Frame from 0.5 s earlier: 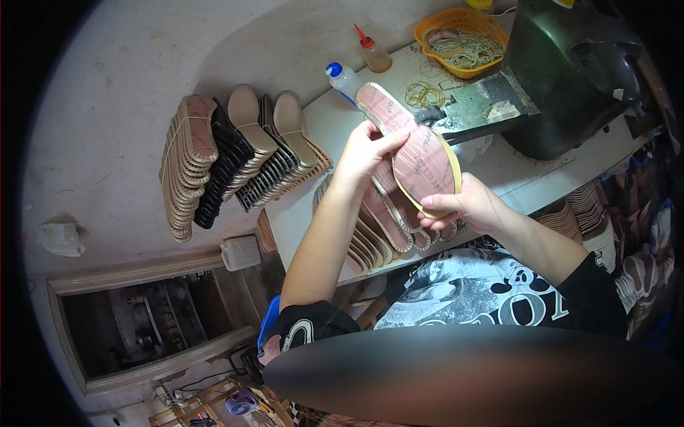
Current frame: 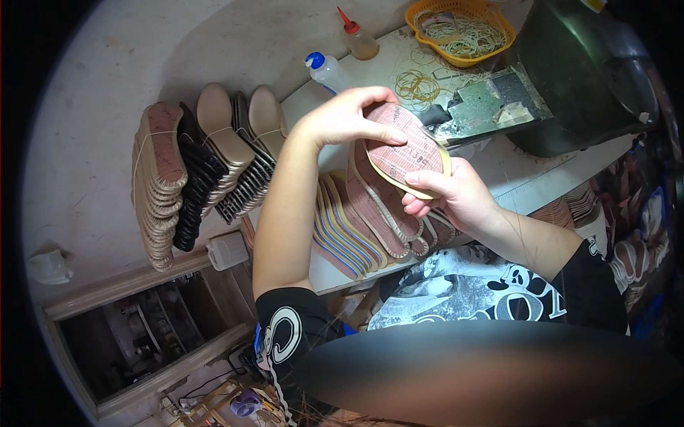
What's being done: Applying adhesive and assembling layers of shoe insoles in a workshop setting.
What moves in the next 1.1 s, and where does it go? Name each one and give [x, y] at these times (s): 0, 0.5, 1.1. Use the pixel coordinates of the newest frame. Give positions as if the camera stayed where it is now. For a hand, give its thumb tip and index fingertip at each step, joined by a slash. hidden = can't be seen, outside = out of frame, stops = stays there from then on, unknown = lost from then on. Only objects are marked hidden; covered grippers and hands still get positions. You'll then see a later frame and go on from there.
pink insole with yellow edging: [406, 147] [395, 149] [416, 192]
left hand: [396, 141]/[398, 110] [386, 145]/[365, 137] [412, 152]/[398, 185]
right hand: [414, 175]/[404, 178] [417, 150]/[402, 159] [419, 179]/[410, 173]

